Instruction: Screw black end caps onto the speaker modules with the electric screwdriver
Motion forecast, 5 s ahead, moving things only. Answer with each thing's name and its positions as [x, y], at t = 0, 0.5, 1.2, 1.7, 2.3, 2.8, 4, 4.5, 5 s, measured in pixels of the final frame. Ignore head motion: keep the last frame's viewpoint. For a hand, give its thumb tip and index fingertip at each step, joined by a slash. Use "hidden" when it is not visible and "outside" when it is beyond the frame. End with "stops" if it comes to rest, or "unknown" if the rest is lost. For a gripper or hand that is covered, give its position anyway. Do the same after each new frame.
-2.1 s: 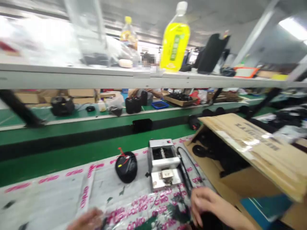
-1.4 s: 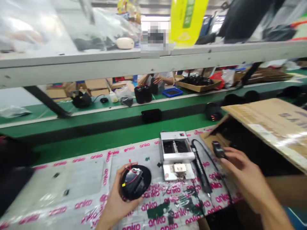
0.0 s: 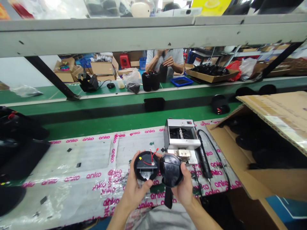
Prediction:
black speaker module with red wires: [146, 166] [146, 171] [151, 169] [147, 171] [148, 170] [147, 171] [150, 172] [149, 170] [144, 170]
black end cap with strap: [171, 170] [170, 176] [171, 170] [170, 160] [169, 162] [166, 161] [170, 165] [166, 165] [166, 162]
left hand: [150, 179]/[138, 154] [147, 175]/[138, 159] [153, 159]/[158, 157] [151, 165]/[152, 166] [150, 161]/[153, 162] [151, 163]/[155, 164] [153, 162]/[159, 166] [154, 160]/[156, 163] [149, 162]/[143, 154]
right hand: [182, 160]/[161, 156] [180, 167]/[161, 158] [180, 162]/[164, 158] [179, 152]/[163, 147] [175, 159]/[161, 146] [171, 161]/[160, 144] [173, 163]/[162, 148] [164, 180]/[160, 149] [168, 163]/[160, 146]

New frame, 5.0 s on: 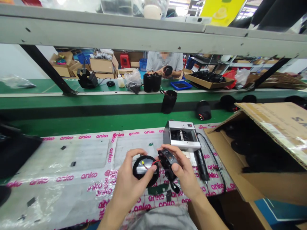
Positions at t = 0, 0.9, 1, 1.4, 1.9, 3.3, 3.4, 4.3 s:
black speaker module with red wires: [145, 171] [145, 171] [144, 171] [145, 175] [149, 176] [144, 176] [143, 176] [154, 184]
black end cap with strap: [169, 163] [162, 168] [161, 169] [150, 174] [149, 175] [145, 175] [144, 175] [154, 183]
black electric screwdriver: [201, 164] [201, 164] [201, 164] [201, 164] [201, 164] [201, 164] [201, 164] [218, 161]
left hand: [151, 163]/[145, 154] [148, 166]/[151, 166] [146, 168]/[150, 170] [127, 170]/[139, 160] [135, 166]/[147, 157] [141, 195]/[136, 162] [134, 185]/[141, 157] [151, 164]/[162, 169]
right hand: [172, 164]/[162, 147] [155, 191]/[155, 147] [149, 195]/[153, 149] [146, 201]/[145, 158] [161, 170]/[159, 157] [155, 178]/[154, 166] [154, 179]/[153, 167] [216, 155]/[212, 148]

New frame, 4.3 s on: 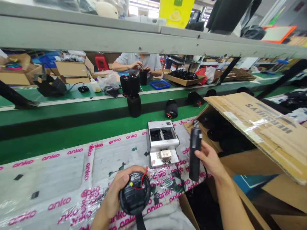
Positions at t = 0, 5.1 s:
left hand: [129, 172]/[144, 174] [121, 193]/[130, 178]

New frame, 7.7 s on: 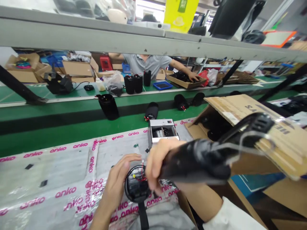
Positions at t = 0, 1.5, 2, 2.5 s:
black electric screwdriver: [187, 163] hidden hidden [178, 183]

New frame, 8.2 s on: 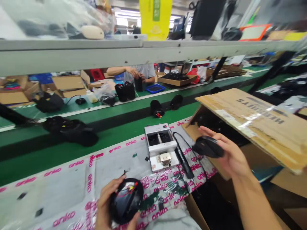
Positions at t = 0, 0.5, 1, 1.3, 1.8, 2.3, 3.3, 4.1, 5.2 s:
black speaker module with red wires: [127, 200] [131, 197] [131, 198] [130, 202] [132, 202] [130, 206] [132, 207] [132, 207] [130, 211]
black end cap with strap: [209, 147] [163, 182] [157, 186] [157, 187] [154, 188] [146, 201] [151, 191] [149, 196] [143, 207]
left hand: [135, 206]/[120, 189] [131, 200]/[126, 196] [130, 197]/[138, 190] [132, 192]/[132, 197] [133, 190]/[136, 195] [135, 192]/[136, 202] [136, 195]/[139, 198] [137, 196]/[140, 199] [133, 204]/[138, 200]
right hand: [214, 138]/[211, 145] [169, 166]/[154, 170] [166, 174]/[151, 173] [166, 177]/[151, 174] [162, 181]/[149, 176] [146, 229]/[138, 188] [154, 187]/[143, 182] [155, 220]/[141, 188] outside/[135, 184]

